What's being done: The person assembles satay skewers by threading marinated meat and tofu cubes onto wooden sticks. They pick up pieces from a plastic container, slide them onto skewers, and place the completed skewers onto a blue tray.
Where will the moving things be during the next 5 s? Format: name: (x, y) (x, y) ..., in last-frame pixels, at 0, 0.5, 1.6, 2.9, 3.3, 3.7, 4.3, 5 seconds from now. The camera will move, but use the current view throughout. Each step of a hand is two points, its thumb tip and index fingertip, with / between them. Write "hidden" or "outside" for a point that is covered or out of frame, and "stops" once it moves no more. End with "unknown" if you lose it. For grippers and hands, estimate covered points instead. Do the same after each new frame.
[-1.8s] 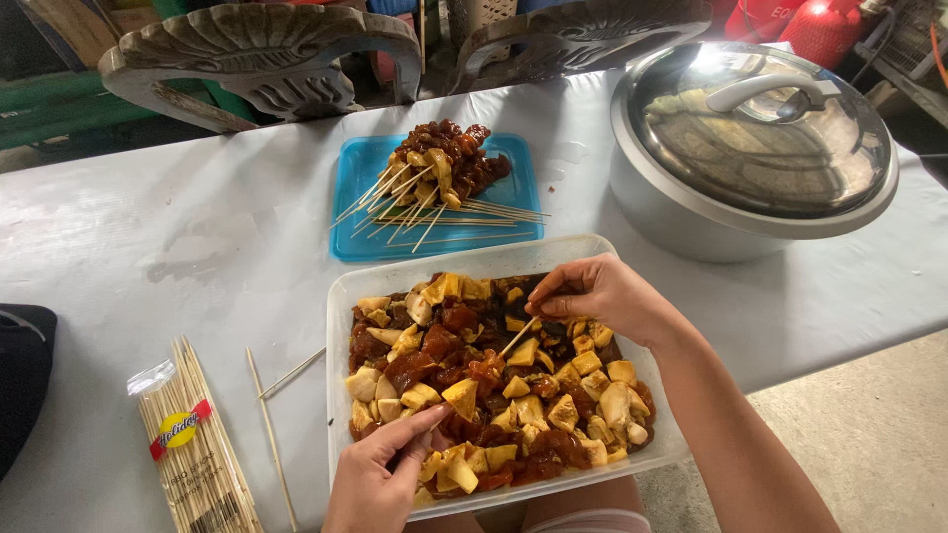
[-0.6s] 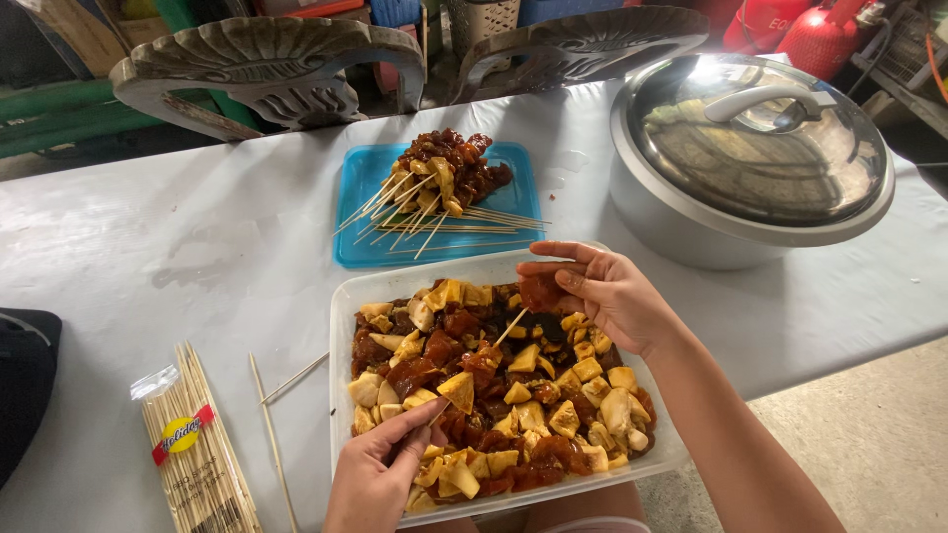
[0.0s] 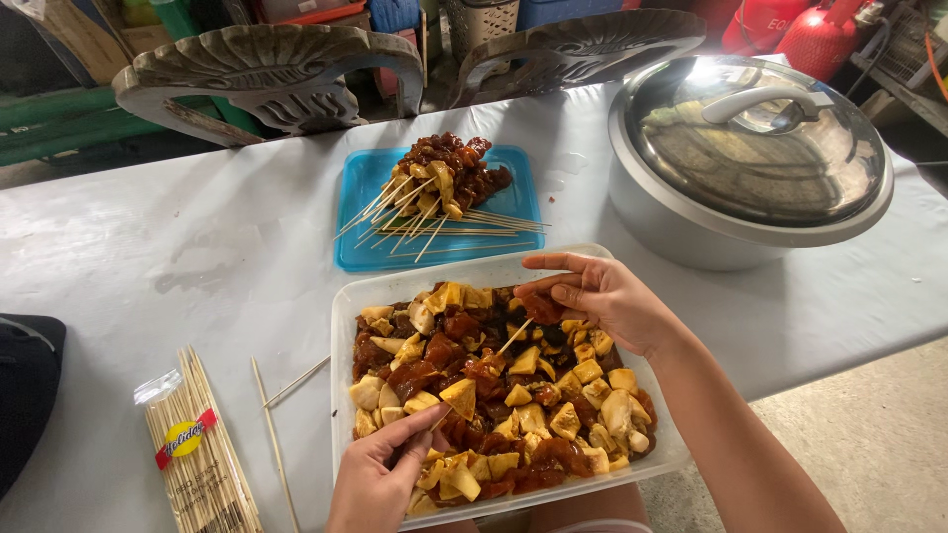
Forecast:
wooden skewer loaded with meat and tofu: (483, 369) (479, 361) (467, 340) (460, 339) (459, 339) (460, 343) (475, 354) (486, 359)
reddish marinated meat piece: (542, 305) (526, 292) (482, 320) (473, 319) (470, 316) (473, 320) (491, 332) (501, 338)
reddish marinated meat piece: hidden hidden hidden hidden (516, 304) (521, 298) (556, 281) (564, 271)
left hand: (424, 439)/(440, 409) (427, 435)/(442, 401) (420, 429)/(430, 391) (417, 427)/(426, 389) (412, 428)/(424, 390) (412, 434)/(422, 396) (420, 436)/(432, 400) (425, 440)/(439, 408)
right hand: (553, 291)/(525, 263) (547, 269)/(520, 275) (513, 302)/(488, 302) (526, 334)/(514, 321) (533, 302)/(520, 275) (531, 297)/(518, 274) (553, 259)/(544, 252) (557, 263)/(548, 239)

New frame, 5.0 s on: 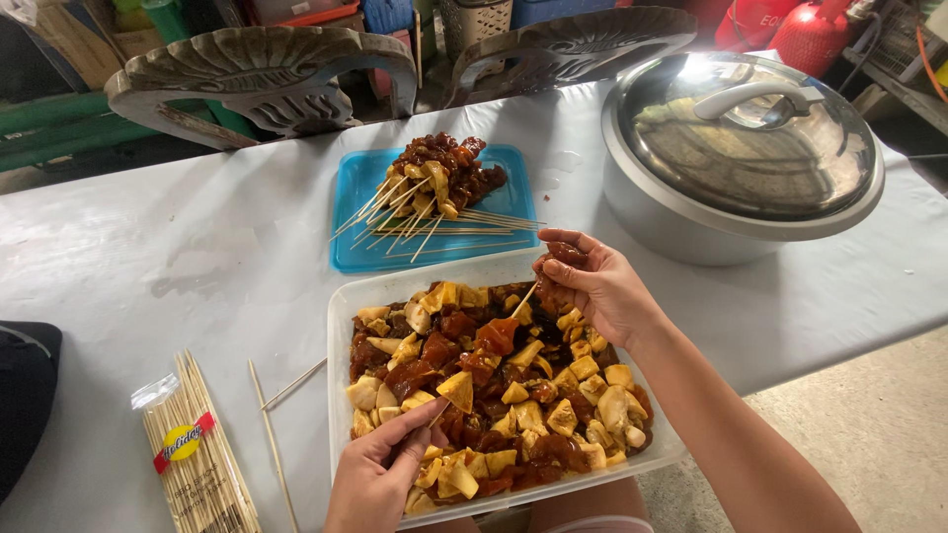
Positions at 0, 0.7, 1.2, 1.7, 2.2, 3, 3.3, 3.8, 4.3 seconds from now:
reddish marinated meat piece: (558, 268) (559, 261) (559, 261) (544, 271) (542, 272) (533, 288) (530, 296) (523, 307) (531, 315)
right hand: (551, 261)/(543, 237) (554, 266)/(543, 229) (548, 272)/(541, 230) (559, 257)/(547, 245) (543, 271)/(547, 260) (550, 273)/(536, 264) (541, 286)/(527, 278) (535, 297)/(519, 290) (552, 292)/(531, 295)

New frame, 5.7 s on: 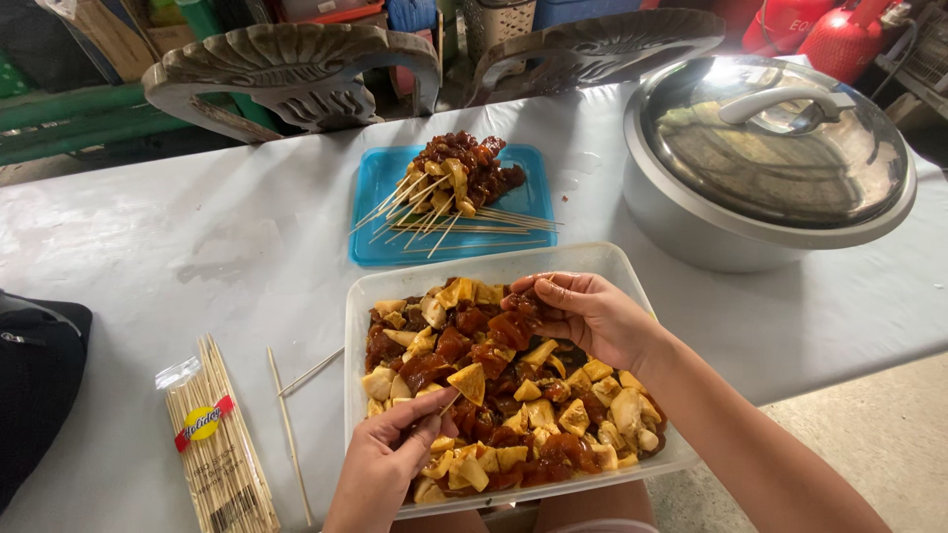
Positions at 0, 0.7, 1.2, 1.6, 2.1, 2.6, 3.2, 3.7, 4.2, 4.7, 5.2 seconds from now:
wooden skewer loaded with meat and tofu: (493, 349) (483, 333) (485, 332) (482, 331) (485, 334) (504, 346) stops
reddish marinated meat piece: (508, 330) (495, 316) (495, 316) (492, 315) (495, 318) (516, 333) stops
reddish marinated meat piece: (523, 306) (515, 290) (515, 288) (512, 287) (515, 290) (539, 309) stops
small marinated meat piece: hidden hidden hidden hidden (527, 323) (559, 275) (560, 268) (572, 271) (569, 272) (563, 272) (553, 285)
right hand: (544, 281)/(519, 286) (520, 347)/(515, 312) (546, 387)/(520, 379) (530, 363)/(518, 353) (526, 333)/(525, 330) (577, 256)/(554, 254) (567, 269)/(550, 266) (579, 253)/(573, 259) (579, 254)/(569, 258) (571, 255)/(567, 260) (555, 272)/(550, 280)

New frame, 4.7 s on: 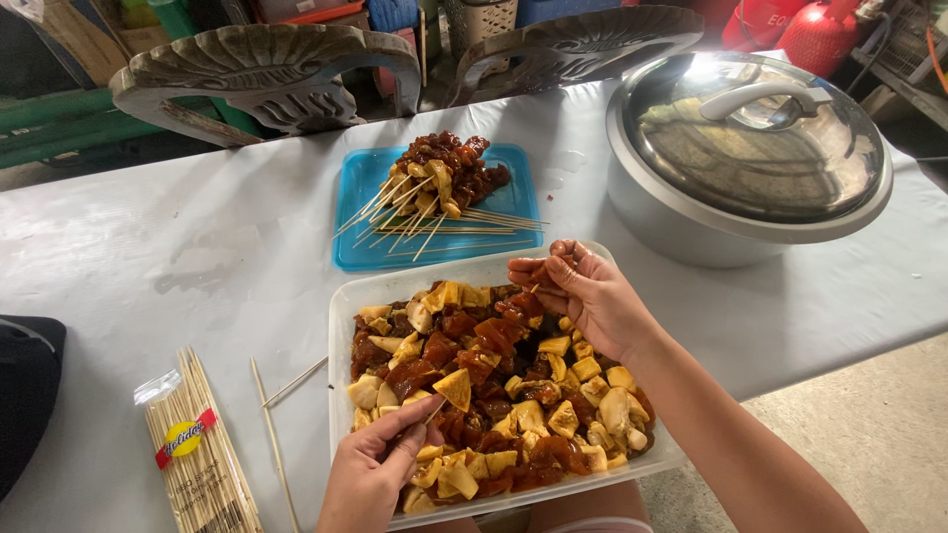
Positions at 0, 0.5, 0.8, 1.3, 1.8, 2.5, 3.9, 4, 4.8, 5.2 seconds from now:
wooden skewer loaded with meat and tofu: (487, 348) (491, 349) (489, 347) (489, 344) (515, 306) (485, 289) (432, 163) stops
wooden skewer: hidden hidden hidden hidden hidden hidden hidden hidden (443, 318) (449, 374)
reddish marinated meat piece: (498, 335) (499, 336) (498, 335) (498, 333) (524, 297) (491, 281) hidden hidden hidden hidden
reddish marinated meat piece: (518, 308) (519, 312) (516, 312) (514, 312) (539, 275) (503, 259) hidden hidden hidden hidden
small marinated meat piece: (548, 272) (538, 285) (535, 286) (531, 290) (557, 252) (515, 239) hidden hidden hidden hidden
left hand: (424, 430)/(436, 401) (423, 432)/(440, 400) (425, 428)/(439, 400) (424, 433)/(441, 393) (458, 411)/(473, 363) (429, 399)/(449, 339) (492, 232)/(492, 230) (510, 212)/(509, 210) (391, 390)/(411, 365) (375, 454)/(401, 386)
right hand: (556, 254)/(552, 260) (540, 272)/(535, 281) (534, 277)/(530, 284) (529, 278)/(525, 283) (482, 356)/(474, 338) (496, 347)/(480, 329) (511, 348)/(512, 333) (512, 348)/(513, 332) (531, 347)/(513, 335) (526, 293)/(505, 281)

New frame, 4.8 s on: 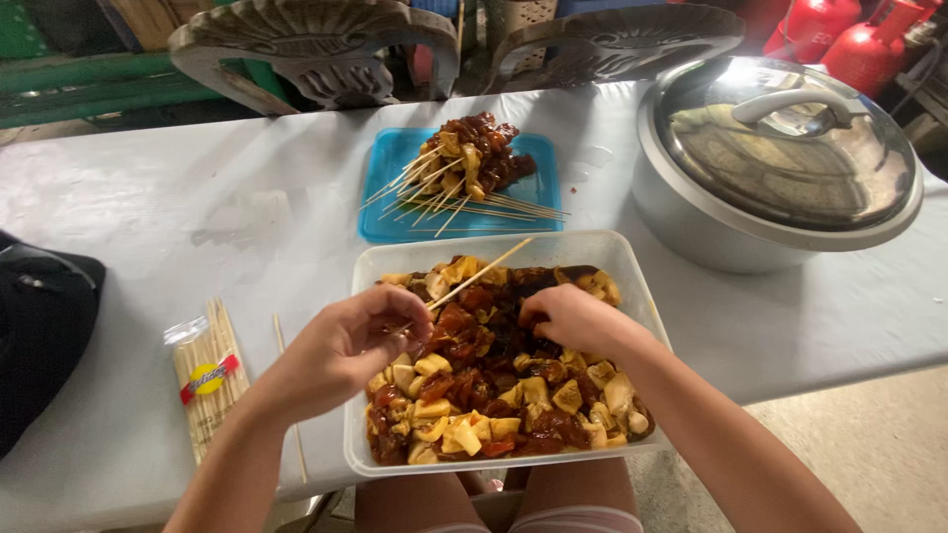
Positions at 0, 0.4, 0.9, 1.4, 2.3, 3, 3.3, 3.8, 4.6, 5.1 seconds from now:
wooden skewer: (462, 286) (462, 342) (466, 344) (463, 342) (468, 339) (492, 324) (493, 323) (494, 322) (520, 295) (518, 280)
yellow tofu cube: hidden (533, 277) (539, 276) (534, 289) (542, 276) (547, 262) (545, 270) (545, 270) (531, 275) (512, 291)
left hand: (409, 346)/(429, 325) (388, 408)/(416, 349) (397, 418)/(427, 379) (393, 412)/(418, 372) (404, 403)/(420, 347) (489, 339)/(489, 312) (484, 339)/(490, 328) (485, 331)/(497, 328) (515, 311)/(519, 298) (488, 333)/(499, 303)
right hand: (540, 334)/(524, 321) (541, 277)/(522, 265) (549, 272)/(529, 268) (537, 291)/(524, 283) (549, 274)/(532, 269) (565, 256)/(542, 252) (556, 266)/(538, 260) (554, 267)/(536, 265) (540, 268)/(523, 271) (519, 278)/(502, 284)

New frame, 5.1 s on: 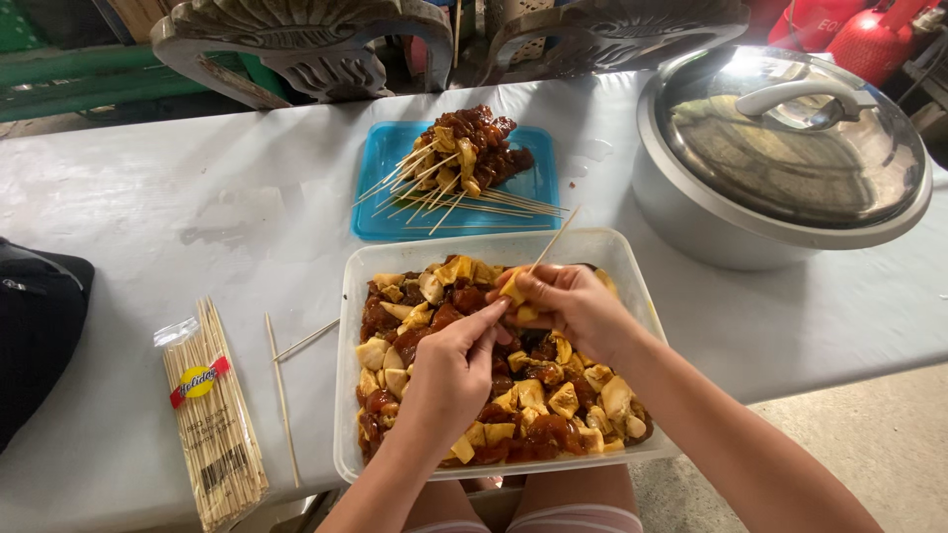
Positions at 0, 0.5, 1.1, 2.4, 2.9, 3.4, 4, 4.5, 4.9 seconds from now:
wooden skewer: (523, 278) (463, 278) (471, 337) (464, 323) (458, 325) (475, 344) (475, 339) (477, 343) (469, 339)
yellow tofu cube: (515, 289) (448, 298) (452, 359) (444, 351) (440, 351) (455, 366) (454, 364) (457, 367) (450, 361)
reddish marinated meat piece: hidden hidden hidden hidden (510, 303) (553, 262) (554, 266) (551, 270) (550, 277)
left hand: (491, 334)/(502, 303) (428, 343)/(438, 310) (421, 403)/(434, 368) (414, 399)/(427, 363) (407, 401)/(422, 365) (421, 410)/(435, 380) (418, 405)/(435, 375) (418, 407)/(435, 375) (416, 400)/(429, 370)
right hand: (524, 276)/(505, 282) (510, 349)/(509, 313) (543, 277)/(533, 261) (510, 343)/(510, 312) (520, 303)/(517, 297) (551, 262)/(546, 245) (553, 264)/(543, 256) (552, 269)/(542, 262) (543, 282)/(537, 269)

